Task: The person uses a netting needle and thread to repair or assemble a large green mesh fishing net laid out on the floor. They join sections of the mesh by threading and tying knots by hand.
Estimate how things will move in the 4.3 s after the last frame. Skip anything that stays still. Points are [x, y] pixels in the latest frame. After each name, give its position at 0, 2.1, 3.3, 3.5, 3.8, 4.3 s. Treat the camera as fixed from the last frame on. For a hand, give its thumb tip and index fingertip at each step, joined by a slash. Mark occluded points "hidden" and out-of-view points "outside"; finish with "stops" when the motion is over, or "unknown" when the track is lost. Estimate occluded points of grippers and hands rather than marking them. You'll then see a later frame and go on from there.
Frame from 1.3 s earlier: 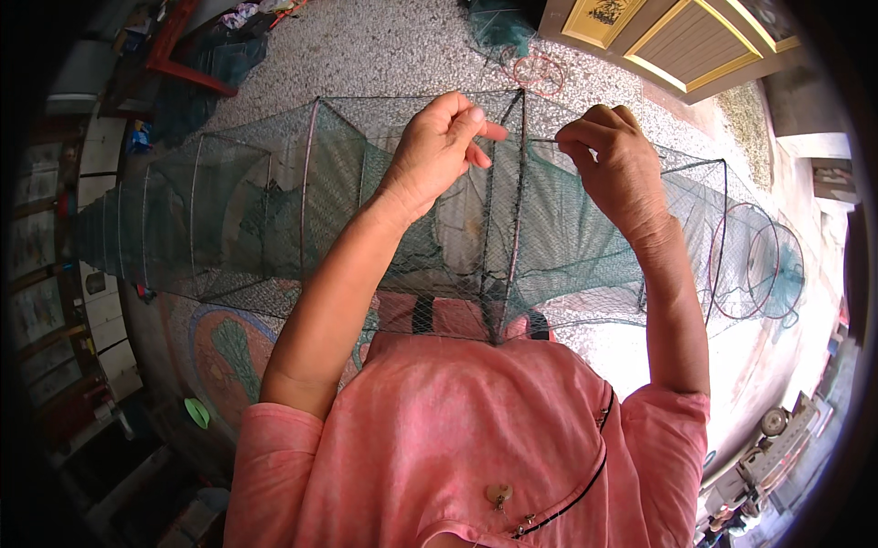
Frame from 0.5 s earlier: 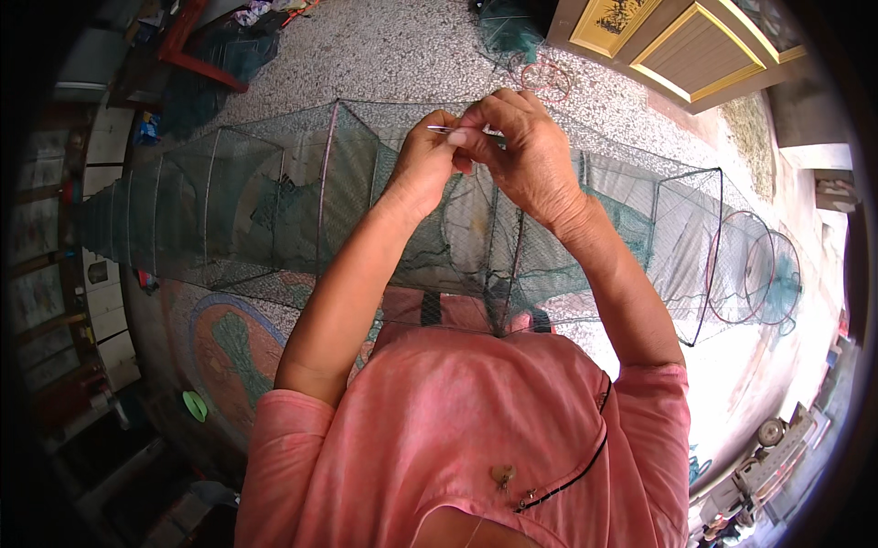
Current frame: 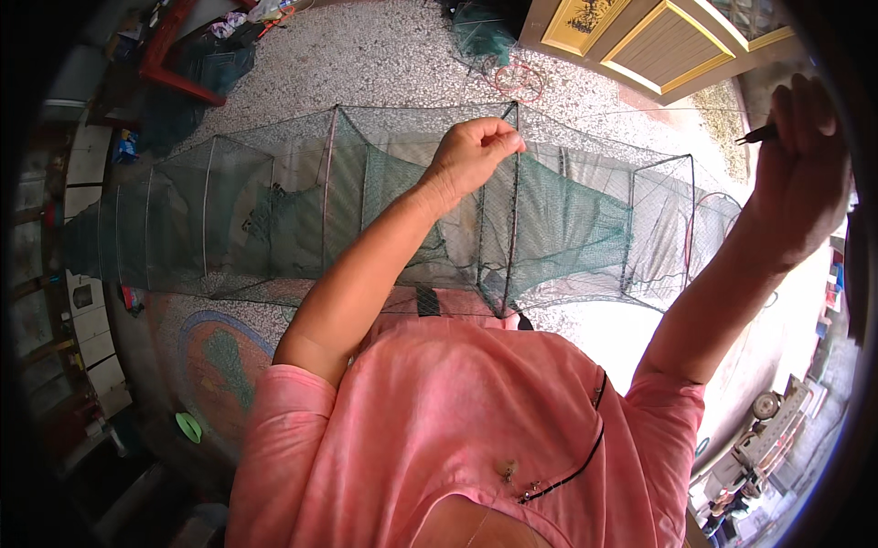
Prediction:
netting needle with dark thread: hidden hidden [513, 125] [494, 125] [505, 37] [605, 64]
long green mesh fishing net trap: [436, 212] [447, 197] [445, 200] [443, 202] [451, 192] [456, 185]
left hand: [522, 139]/[525, 146] [516, 138]/[519, 134] [450, 109]/[458, 121] [443, 112]/[452, 119] [492, 112]/[484, 95] [474, 84]/[481, 93]

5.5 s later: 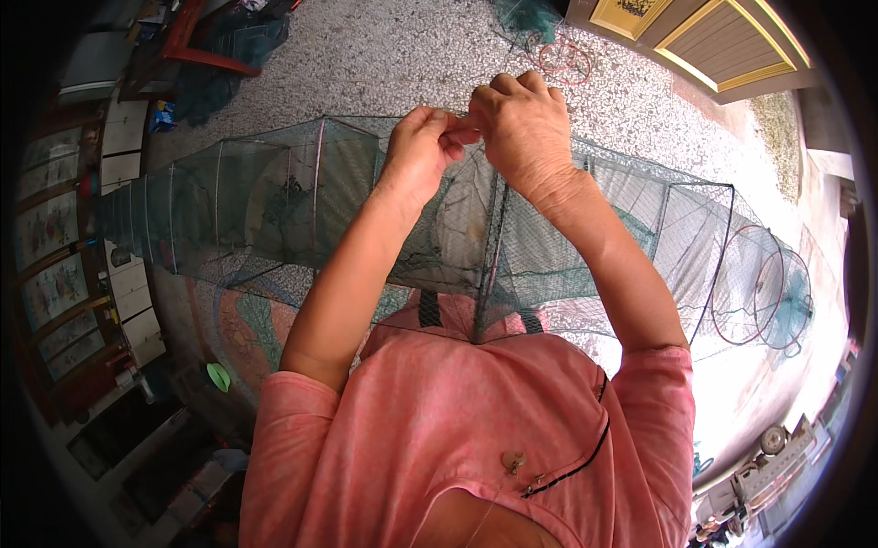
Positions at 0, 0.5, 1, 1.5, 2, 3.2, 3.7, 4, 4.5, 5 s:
netting needle with dark thread: [480, 121] [689, 59] [570, 129] [550, 132] [483, 112] [606, 127] [567, 130] [525, 105] [481, 72] [554, 81]
long green mesh fishing net trap: [434, 216] [440, 220] [441, 214] [441, 214] [436, 215] [443, 216] [437, 218] [437, 219] [438, 216] [441, 241]
left hand: [447, 105]/[459, 111] [520, 130]/[526, 126] [468, 85]/[478, 97] [478, 107]/[482, 119] [438, 95]/[450, 101] [485, 53]/[489, 65] [501, 85]/[501, 94] [492, 88]/[497, 96] [478, 88]/[486, 96] [528, 116]/[530, 124]

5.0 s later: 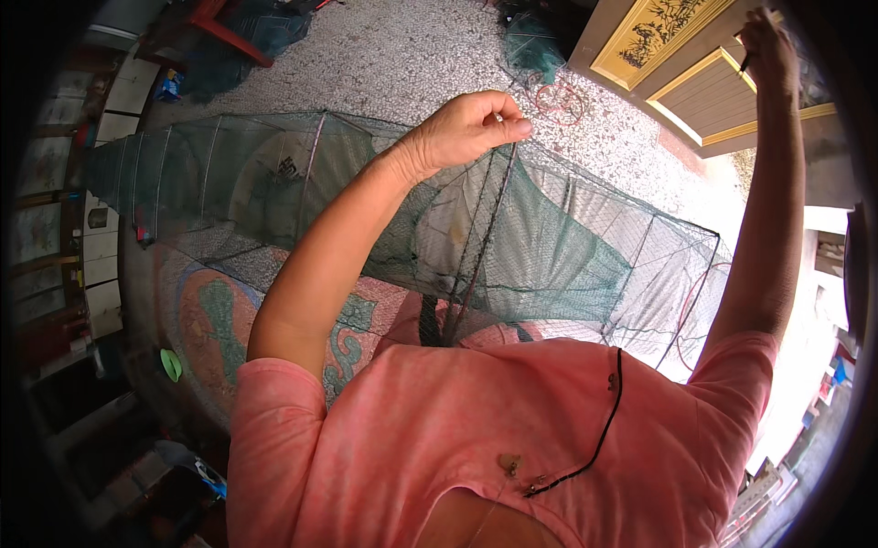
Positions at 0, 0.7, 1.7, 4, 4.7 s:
netting needle with dark thread: [550, 100] [648, 137] [513, 376] outside [525, 343]
long green mesh fishing net trap: [432, 216] [359, 346] [382, 334] stops
left hand: [524, 120]/[524, 130] [499, 330]/[472, 345] [427, 296]/[432, 302] [477, 361]/[495, 354] [433, 321]/[446, 324]

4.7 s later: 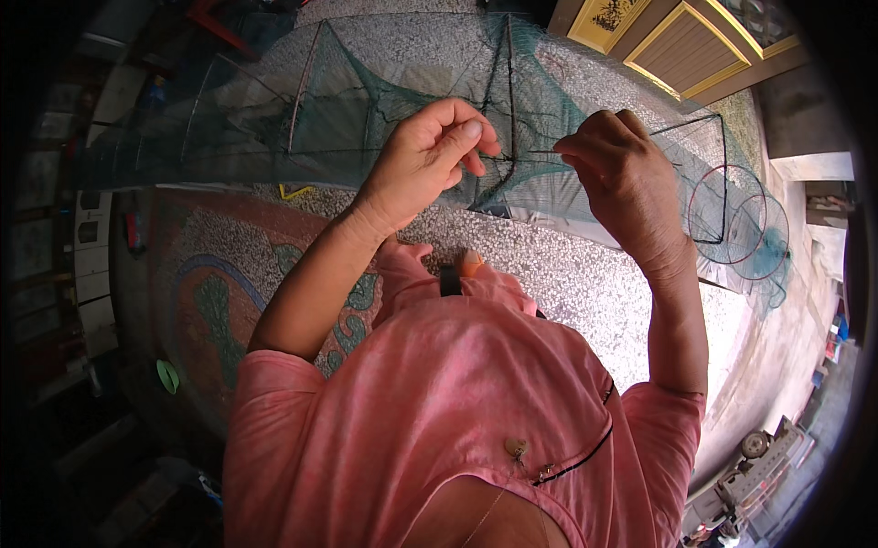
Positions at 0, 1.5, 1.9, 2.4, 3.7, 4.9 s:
netting needle with dark thread: [569, 152] [813, 221] [667, 93] [556, 147] [741, 132] [511, 128]
left hand: [477, 128]/[489, 137] [523, 174]/[534, 162] [468, 110]/[481, 120] [480, 126]/[481, 140] [509, 140]/[516, 141] [446, 102]/[454, 117]

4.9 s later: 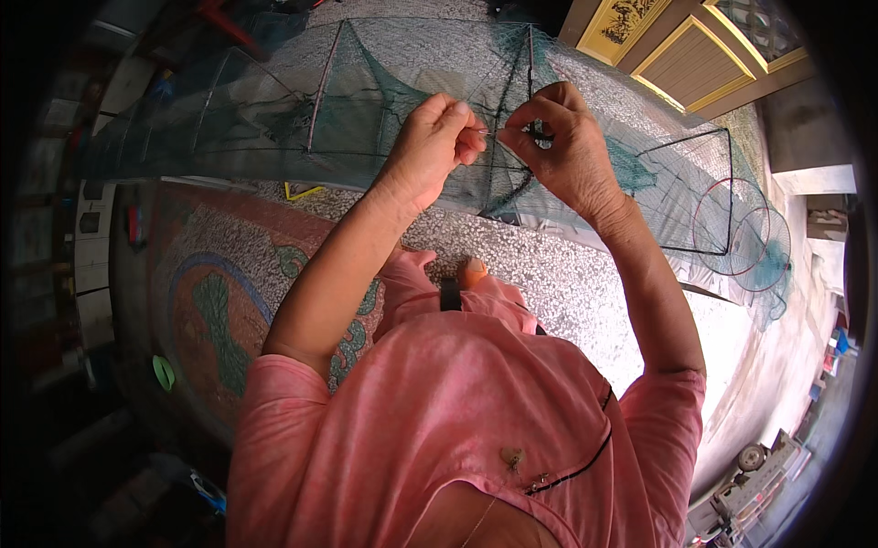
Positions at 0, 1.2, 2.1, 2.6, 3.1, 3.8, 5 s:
netting needle with dark thread: [530, 133] [650, 116] [525, 116] [582, 1] [582, 74] [579, 112] hidden
long green mesh fishing net trap: [442, 123] [450, 118] [441, 118] [435, 119] [444, 114] [444, 114] [448, 96]
left hand: [465, 104]/[473, 119] [477, 77]/[486, 88] [465, 95]/[469, 105] [518, 115]/[508, 114] [518, 89]/[521, 100] [501, 93]/[502, 111] [519, 90]/[523, 99]
right hand: [513, 137]/[519, 120] [641, 123]/[641, 115] [517, 124]/[521, 106] outside unknown

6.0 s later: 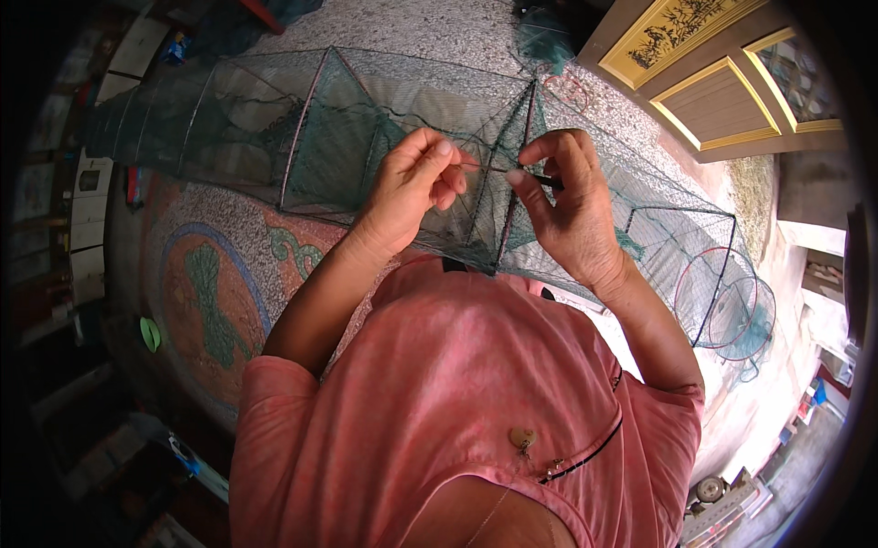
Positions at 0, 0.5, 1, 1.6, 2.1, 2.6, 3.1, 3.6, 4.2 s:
netting needle with dark thread: [535, 178] [419, 124] [499, 143] [566, 166] [551, 165] [426, 112] [701, 82] [559, 145] [517, 146]
left hand: [451, 144]/[457, 160] [457, 147]/[465, 153] [513, 177]/[520, 172] [491, 132]/[498, 148] [479, 131]/[486, 148] [477, 124]/[477, 114] [492, 122]/[500, 133] [489, 119]/[493, 138] [476, 118]/[483, 131]
right hand: [519, 181]/[520, 157] [424, 126]/[428, 115] unknown

